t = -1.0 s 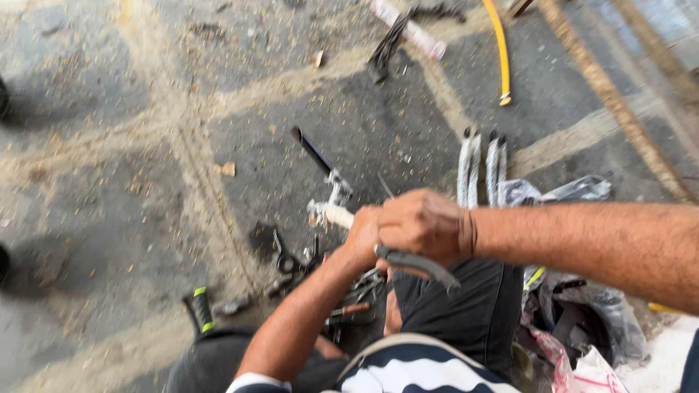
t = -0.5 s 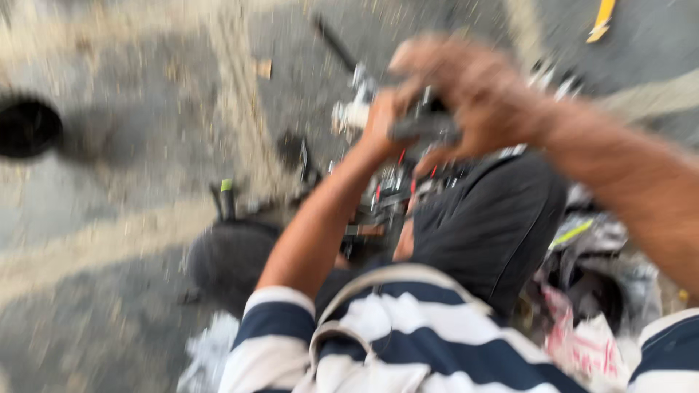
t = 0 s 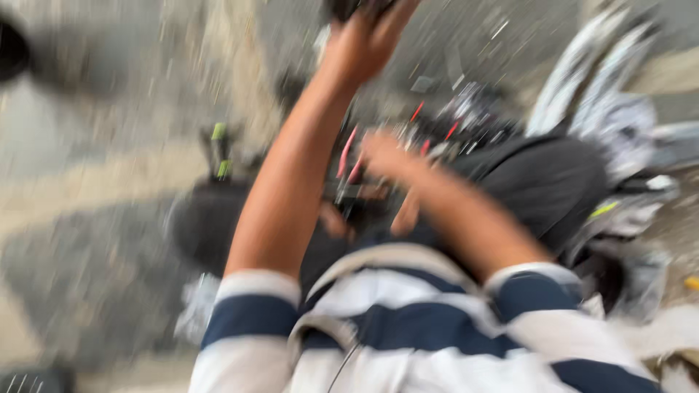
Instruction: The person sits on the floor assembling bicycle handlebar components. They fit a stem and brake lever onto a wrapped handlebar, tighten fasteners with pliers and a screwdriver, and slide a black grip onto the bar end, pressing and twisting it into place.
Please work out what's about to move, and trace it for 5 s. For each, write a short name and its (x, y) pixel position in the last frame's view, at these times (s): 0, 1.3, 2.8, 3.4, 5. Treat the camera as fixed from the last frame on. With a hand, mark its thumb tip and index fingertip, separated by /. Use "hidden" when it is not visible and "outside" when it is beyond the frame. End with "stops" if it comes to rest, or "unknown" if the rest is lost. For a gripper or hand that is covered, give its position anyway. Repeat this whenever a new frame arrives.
wrapped handlebar with stem: (333, 38) outside outside (356, 2) (284, 5)
black brake lever: (352, 9) outside outside outside (301, 10)
red-handled pliers: (351, 162) (520, 88) (580, 6) hidden (360, 163)
left hand: (418, 14)/outside outside outside outside outside
right hand: (362, 171)/(361, 163) (475, 142)/(476, 128) (512, 7)/(467, 26) outside (364, 162)/(378, 157)

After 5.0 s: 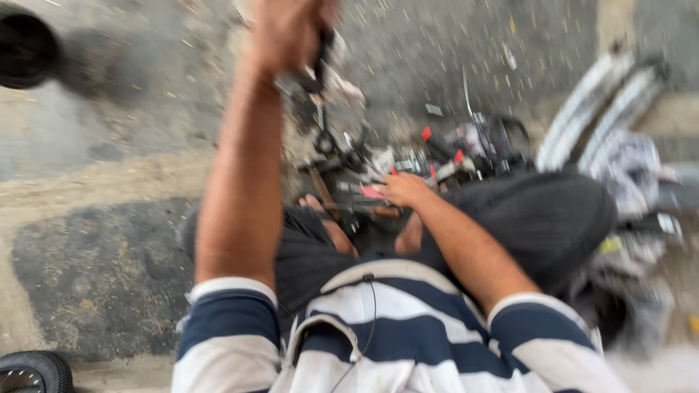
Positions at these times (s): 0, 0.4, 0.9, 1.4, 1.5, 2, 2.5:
wrapped handlebar with stem: (306, 49) (328, 9) (336, 32) (382, 95) (390, 101) (381, 146) (400, 150)
black brake lever: (321, 55) (346, 62) (361, 84) (368, 151) (378, 158) hidden hidden
red-handled pliers: (366, 191) (364, 211) (364, 211) (364, 211) (364, 211) (364, 211) hidden
black grip with red rings: (442, 146) (429, 139) (433, 85) (502, 137) (481, 132) (476, 186) (494, 180)
left hand: outside outside outside (459, 100)/(466, 76) (468, 118)/(480, 88) (478, 171)/(492, 147) (508, 173)/(525, 143)
right hand: (369, 184)/(384, 180) (429, 137)/(441, 122) (435, 83)/(428, 66) (481, 140)/(503, 95) (488, 144)/(507, 100) (516, 186)/(507, 149) (531, 207)/(547, 171)

